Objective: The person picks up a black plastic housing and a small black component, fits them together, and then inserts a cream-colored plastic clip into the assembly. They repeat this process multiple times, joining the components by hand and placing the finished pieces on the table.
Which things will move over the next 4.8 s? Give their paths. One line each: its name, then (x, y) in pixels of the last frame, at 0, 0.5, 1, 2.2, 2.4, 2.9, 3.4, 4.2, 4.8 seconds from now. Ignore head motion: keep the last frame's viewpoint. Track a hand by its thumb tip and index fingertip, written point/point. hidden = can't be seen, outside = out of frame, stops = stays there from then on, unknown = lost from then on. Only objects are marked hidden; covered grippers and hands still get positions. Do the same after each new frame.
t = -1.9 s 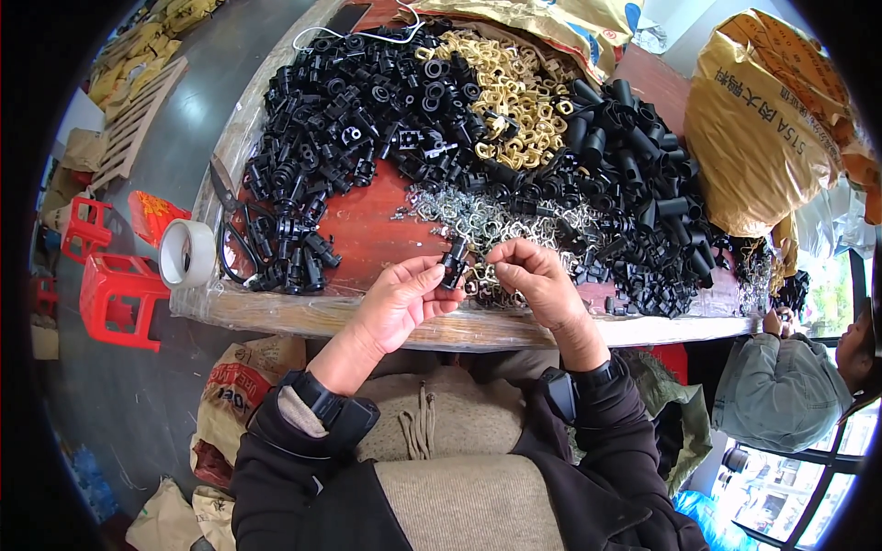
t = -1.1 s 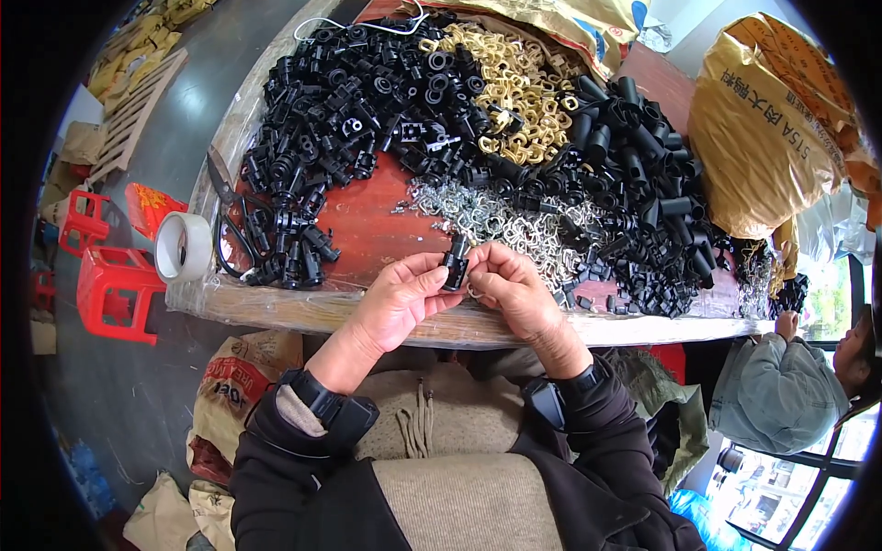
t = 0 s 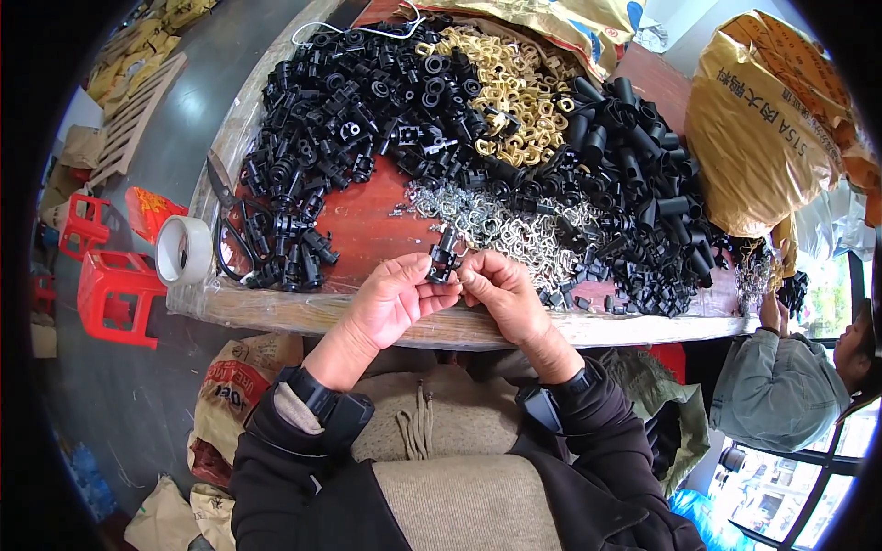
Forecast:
black plastic housing: (444, 258) (453, 261) (455, 262) (458, 269) (458, 268) (457, 269) (457, 268) (455, 265) (438, 259)
left hand: (422, 259)/(446, 264) (433, 267)/(450, 260) (439, 270)/(454, 263) (445, 278)/(459, 276) (445, 280)/(460, 276) (448, 281)/(460, 275) (448, 281)/(462, 273) (440, 272)/(457, 268) (422, 267)/(442, 260)
right hand: (463, 273)/(460, 279) (467, 270)/(468, 278) (461, 274)/(470, 278) (463, 290)/(473, 288) (461, 290)/(472, 285) (459, 291)/(470, 270) (459, 290)/(468, 271) (539, 260)/(547, 246) (550, 261)/(555, 248)

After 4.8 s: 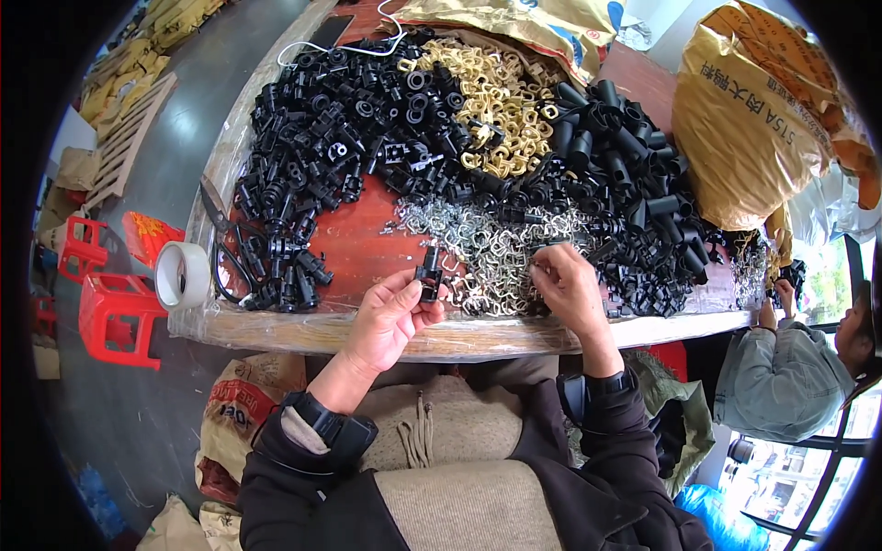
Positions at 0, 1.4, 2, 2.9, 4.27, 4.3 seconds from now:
black plastic housing: hidden hidden (527, 237) (526, 277) hidden hidden
cream plastic clip: hidden (531, 176) (548, 240) (548, 256) (514, 275) (513, 276)
right hand: (541, 269)/(545, 256) (528, 181)/(545, 185) (538, 250)/(557, 254) (552, 262)/(555, 242) (514, 274)/(503, 253) (513, 275)/(501, 255)

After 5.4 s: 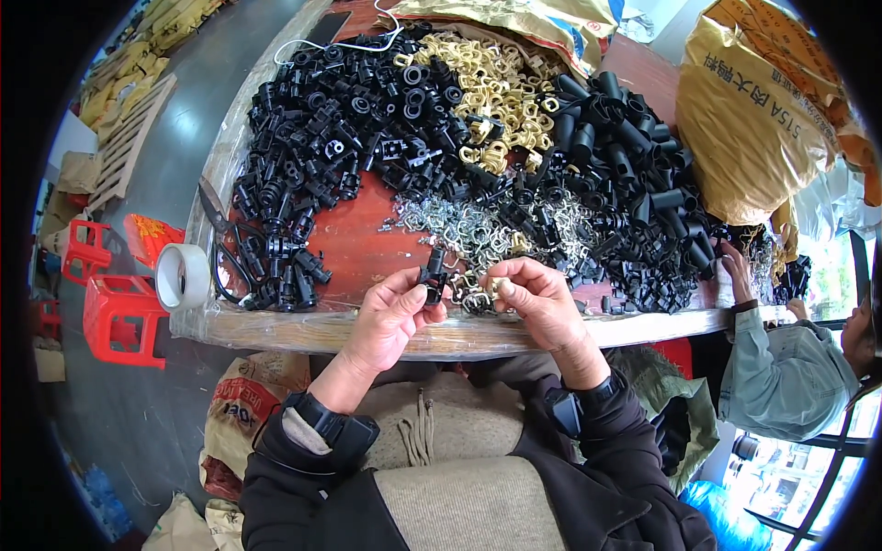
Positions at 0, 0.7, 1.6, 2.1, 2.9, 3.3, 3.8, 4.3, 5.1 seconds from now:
black plastic housing: hidden (462, 301) (468, 303) (476, 300) (442, 272) (444, 273) (478, 291) (484, 293) (507, 311)
cream plastic clip: (496, 285) (469, 324) (473, 310) (474, 304) (442, 283) (443, 286) (478, 304) (480, 305) (498, 318)
small black plastic component: hidden hidden hidden hidden hidden (543, 289) (508, 317) (494, 317) (505, 322)
right hand: (504, 284)/(492, 273) (477, 327)/(465, 306) (480, 309)/(485, 303) (479, 300)/(488, 300) (568, 290)/(571, 280) (547, 295)/(548, 287) (511, 324)/(516, 332) (497, 323)/(506, 315) (512, 327)/(518, 307)

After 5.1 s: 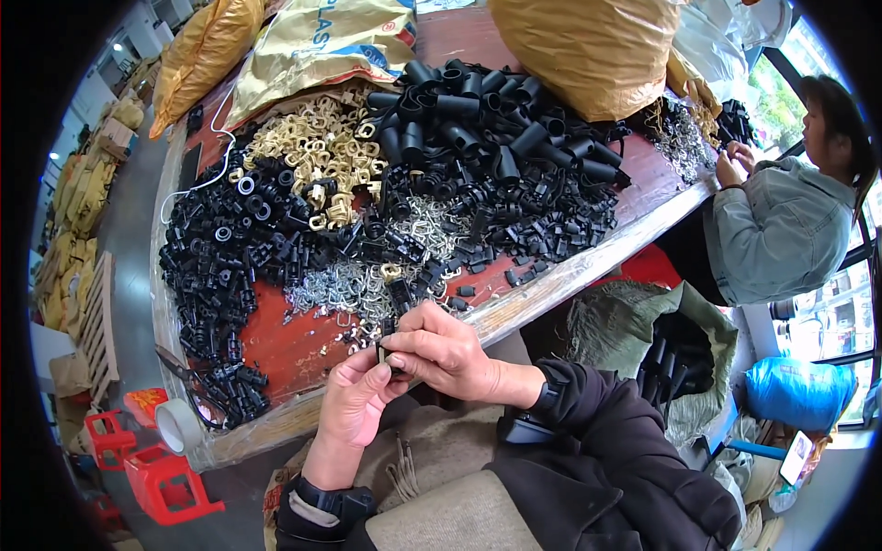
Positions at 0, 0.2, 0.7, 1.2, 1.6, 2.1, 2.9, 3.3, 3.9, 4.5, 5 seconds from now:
black plastic housing: (387, 344) (390, 350) (375, 339) (367, 346) (375, 379) (377, 376) hidden hidden hidden hidden hidden
black plastic housing: (401, 295) (401, 295) (401, 295) (401, 295) (401, 295) (401, 295) (401, 295) (401, 295) (401, 295) (381, 302) (277, 344)
cream plastic clip: (382, 354) (385, 355) (377, 352) (368, 357) (370, 377) (374, 372) hidden hidden hidden hidden hidden
black plastic tube sleeve: (602, 172) (602, 172) (605, 155) (465, 234) (407, 361) (408, 371) (401, 390) (414, 378) (670, 323) hidden hidden
left hand: (383, 366)/(390, 347) (385, 363)/(394, 351) (369, 353)/(380, 346) (359, 361)/(361, 340) (368, 385)/(374, 361) (382, 382)/(387, 359) (391, 387)/(349, 327) (399, 384)/(372, 341) (390, 316)/(395, 275) (370, 305)/(366, 291) (290, 350)/(288, 332)
right hand: (397, 356)/(387, 339) (402, 359)/(388, 342) (581, 166)/(589, 159) (482, 249)/(462, 215) (408, 381)/(389, 347) (404, 396)/(384, 357) (409, 427)/(354, 361) (417, 391)/(388, 347) (661, 323)/(670, 307) (472, 318)/(465, 308) (391, 329)/(381, 322)

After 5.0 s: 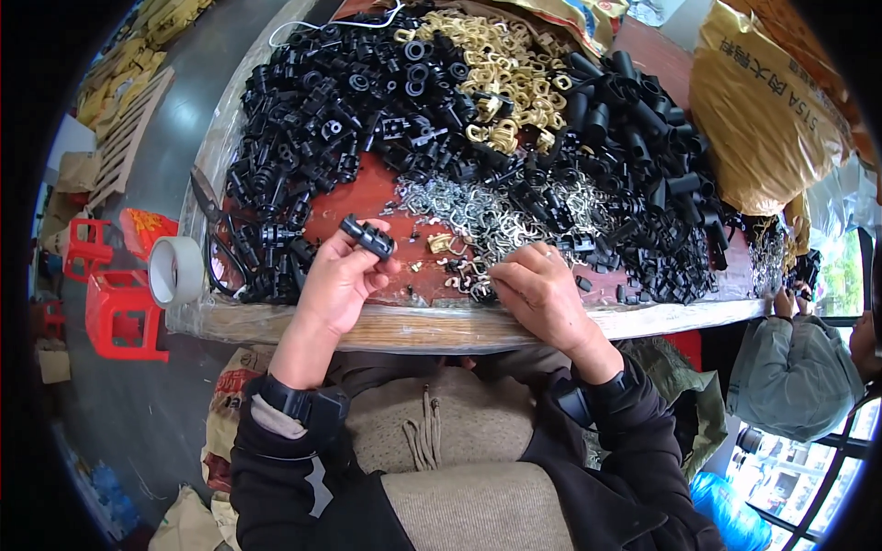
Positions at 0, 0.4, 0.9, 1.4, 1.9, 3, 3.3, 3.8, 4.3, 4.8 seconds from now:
black plastic housing: (367, 237) (365, 269) (419, 276) (442, 268) (422, 264) (487, 296) (483, 290) (469, 273) (475, 273) (482, 275)
small metal wire clip: hidden hidden (453, 275) (470, 274) (478, 270) hidden hidden hidden hidden hidden
small metal wire clip: hidden hidden hidden hidden hidden hidden hidden hidden (514, 271) (490, 287)
left hand: (376, 250)/(383, 229) (378, 279)/(389, 249) (453, 279)/(449, 274) (467, 272)/(464, 274) (453, 265)/(453, 261) (477, 310)/(489, 300) (464, 294)/(477, 287) (450, 279)/(463, 272) (455, 279)/(466, 269) (459, 280)/(474, 269)
right hand: (501, 284)/(498, 272) (461, 263)/(469, 257) (458, 279)/(462, 277) (476, 279)/(474, 279) (487, 275)/(487, 278) (487, 321)/(495, 314) (503, 303)/(506, 291) (537, 259)/(539, 250) (527, 270)/(514, 266) (496, 290)/(490, 282)

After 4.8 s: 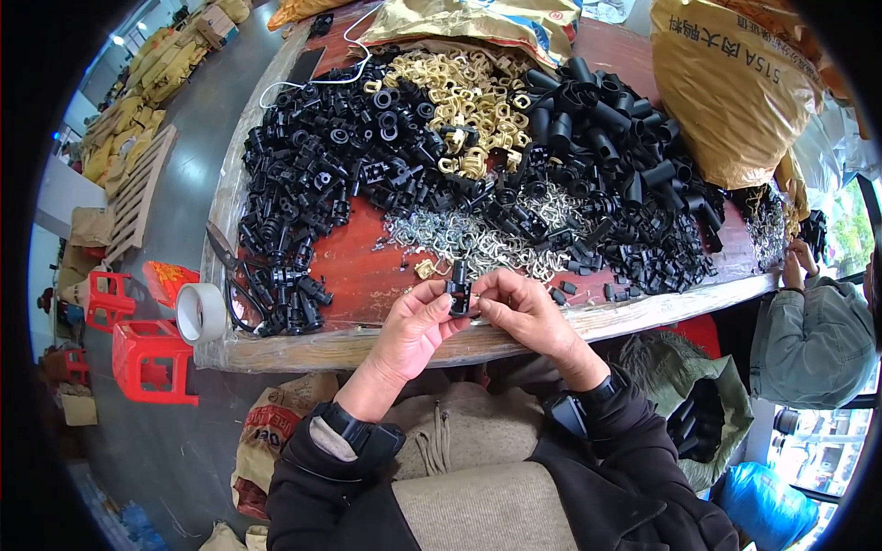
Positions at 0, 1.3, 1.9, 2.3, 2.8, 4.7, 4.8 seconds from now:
black plastic housing: (459, 289) (473, 298) (423, 294) (407, 288) (410, 287) hidden hidden
left hand: (442, 297)/(456, 286) (459, 305)/(470, 298) (414, 309)/(427, 298) (395, 301)/(407, 290) (399, 300)/(410, 286) unknown
right hand: (479, 303)/(474, 296) (486, 315)/(487, 310) (467, 304)/(467, 291) (435, 278)/(426, 255) (438, 261)/(433, 246) (562, 293)/(568, 286) (560, 291)/(567, 283)

